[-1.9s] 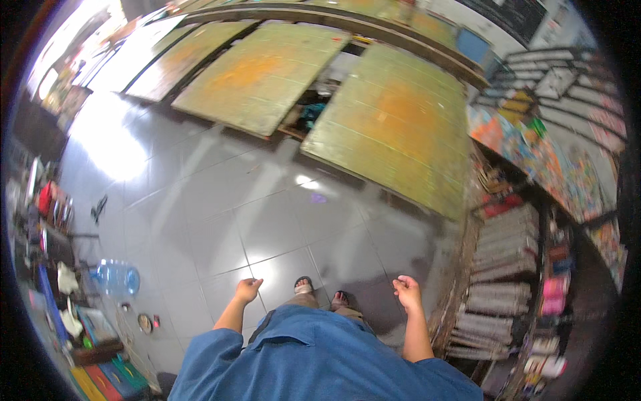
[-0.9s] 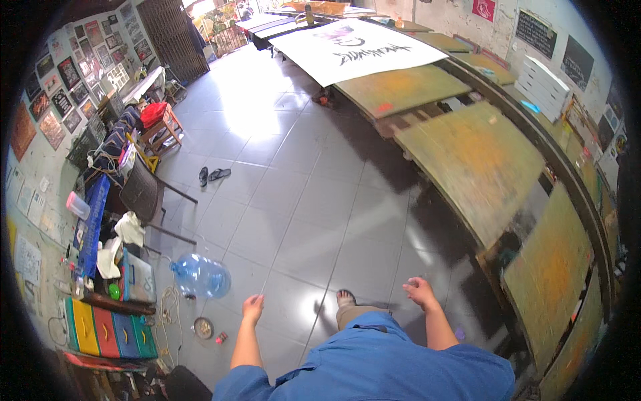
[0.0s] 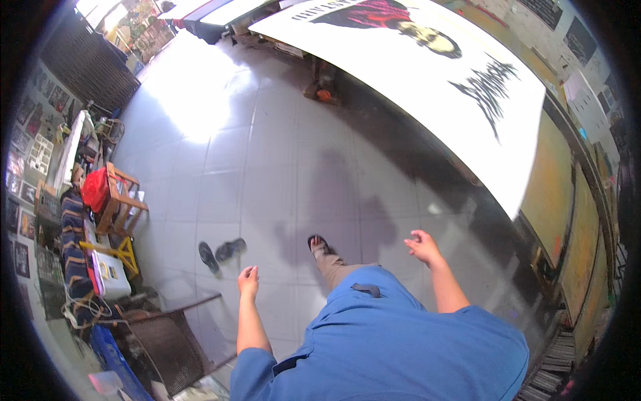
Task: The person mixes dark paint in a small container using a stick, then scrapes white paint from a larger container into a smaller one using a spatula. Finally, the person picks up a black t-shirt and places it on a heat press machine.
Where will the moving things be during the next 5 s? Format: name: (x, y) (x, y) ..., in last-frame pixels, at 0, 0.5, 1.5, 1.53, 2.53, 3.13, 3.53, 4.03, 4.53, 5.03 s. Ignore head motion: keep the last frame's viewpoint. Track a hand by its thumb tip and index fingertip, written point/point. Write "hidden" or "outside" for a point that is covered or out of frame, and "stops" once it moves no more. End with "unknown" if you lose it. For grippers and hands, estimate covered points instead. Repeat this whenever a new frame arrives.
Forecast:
black t-shirt with small print: (222, 17) (222, 17) (222, 17) (222, 17) (215, 17) (210, 13) (211, 18) (212, 18) (208, 12) (208, 9)
left hand: (256, 269)/(254, 269) (212, 273)/(213, 273) (167, 102)/(167, 110) (167, 98)/(167, 106) (194, 30)/(197, 33) (182, 16)/(186, 15) (198, 17)/(210, 11) (199, 17)/(210, 11) (184, 14)/(186, 12) (187, 31)/(191, 26)
right hand: (402, 242)/(408, 233) (234, 120)/(241, 111) (204, 47)/(210, 51) (204, 46)/(209, 49) (196, 23)/(200, 24) (189, 25)/(195, 23) (190, 33)/(196, 33) (190, 33)/(195, 35) (187, 25)/(192, 25) (184, 16)/(187, 15)

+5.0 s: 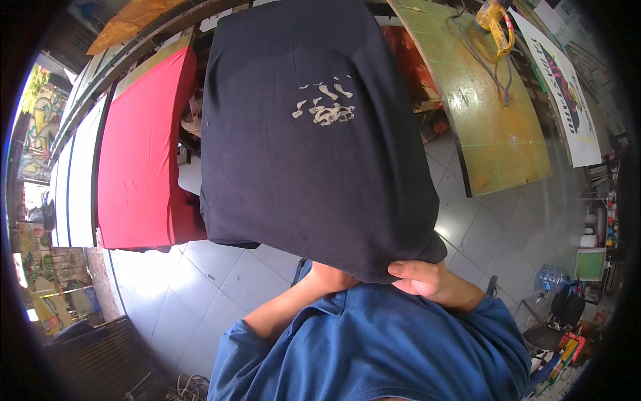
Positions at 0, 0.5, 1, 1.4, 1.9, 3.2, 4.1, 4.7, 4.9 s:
black t-shirt with small print: (319, 145) (313, 108) (339, 162) (325, 143) (323, 201) outside outside outside outside
left hand: (365, 267)/(371, 248) (288, 165)/(285, 136) (310, 211)/(297, 186) (283, 175)/(285, 165) (311, 279)/(314, 266) outside outside unknown
right hand: (392, 268)/(367, 249) (388, 188)/(366, 173) (398, 272)/(396, 259) (393, 260)/(393, 245) (384, 286)/(394, 265) outside outside outside outside

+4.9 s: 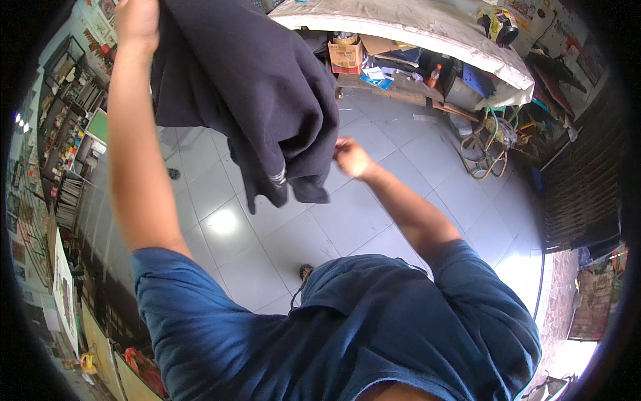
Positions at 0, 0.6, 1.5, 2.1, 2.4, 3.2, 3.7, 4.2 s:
black t-shirt with small print: (255, 90) (336, 87) (365, 53) (387, 89) (378, 79) (370, 78) (377, 76) (396, 107)
left hand: outside (183, 24)/(192, 10) outside (253, 5)/outside (269, 10)/(283, 6) (256, 15)/(245, 13) (281, 7)/(289, 9) (347, 47)/(345, 43)
right hand: (322, 153)/(315, 138) (472, 52)/(470, 46) (558, 57)/(562, 38) (564, 50)/(559, 30) (525, 77)/(528, 49) (473, 58)/(472, 33) (488, 79)/(485, 65) (511, 92)/(517, 96)

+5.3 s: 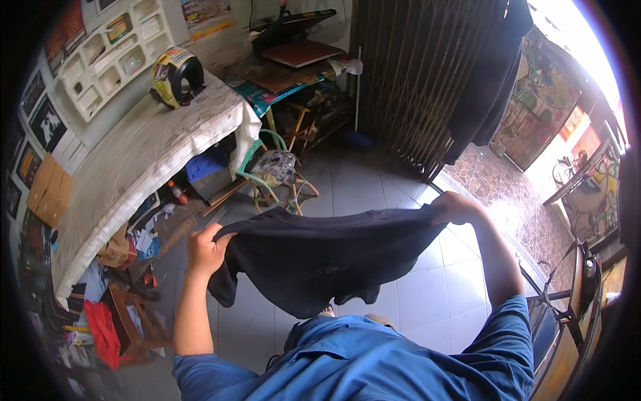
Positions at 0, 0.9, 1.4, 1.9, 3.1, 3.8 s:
black t-shirt with small print: (320, 256) (366, 81) (339, 25) (317, 49) (305, 72) (309, 63)
left hand: (236, 231)/(224, 231) (314, 77)/(311, 79) (300, 11)/(296, 5) (282, 47)/(276, 43) (256, 57)/(251, 61) (291, 81)/(289, 87)
right hand: (435, 216)/(432, 208) (411, 64)/(412, 63) (373, 5)/(374, 1) (335, 30)/(334, 26) (306, 39)/(307, 32) (342, 56)/(343, 62)

